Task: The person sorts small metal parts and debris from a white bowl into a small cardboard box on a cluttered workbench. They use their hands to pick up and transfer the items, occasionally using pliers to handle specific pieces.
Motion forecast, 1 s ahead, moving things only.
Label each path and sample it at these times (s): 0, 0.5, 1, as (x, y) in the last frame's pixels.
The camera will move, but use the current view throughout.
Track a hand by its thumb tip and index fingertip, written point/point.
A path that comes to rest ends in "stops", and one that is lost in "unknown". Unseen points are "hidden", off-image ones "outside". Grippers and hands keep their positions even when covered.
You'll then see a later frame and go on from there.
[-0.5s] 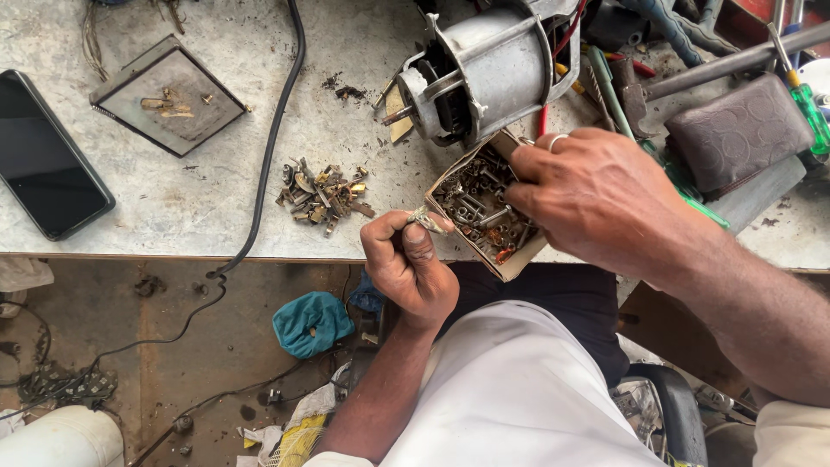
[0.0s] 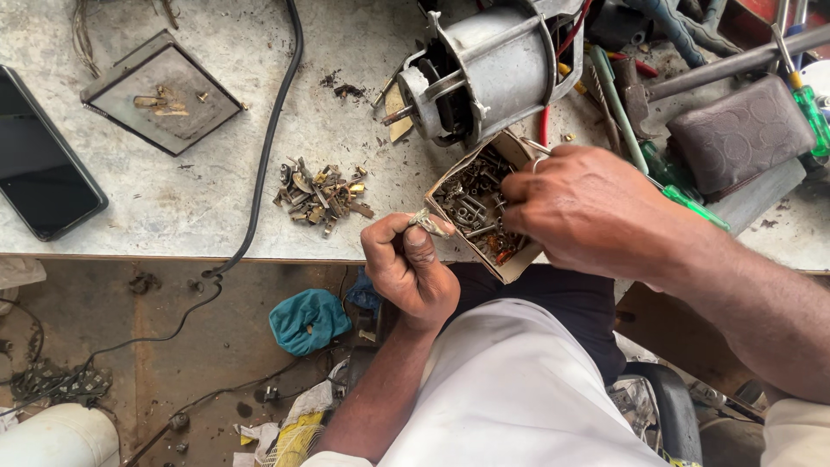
left hand: (416, 233)/(414, 223) (413, 233)/(411, 224) (415, 215)/(416, 210)
right hand: (541, 214)/(521, 216) (543, 215)/(557, 214) (533, 219)/(547, 219)

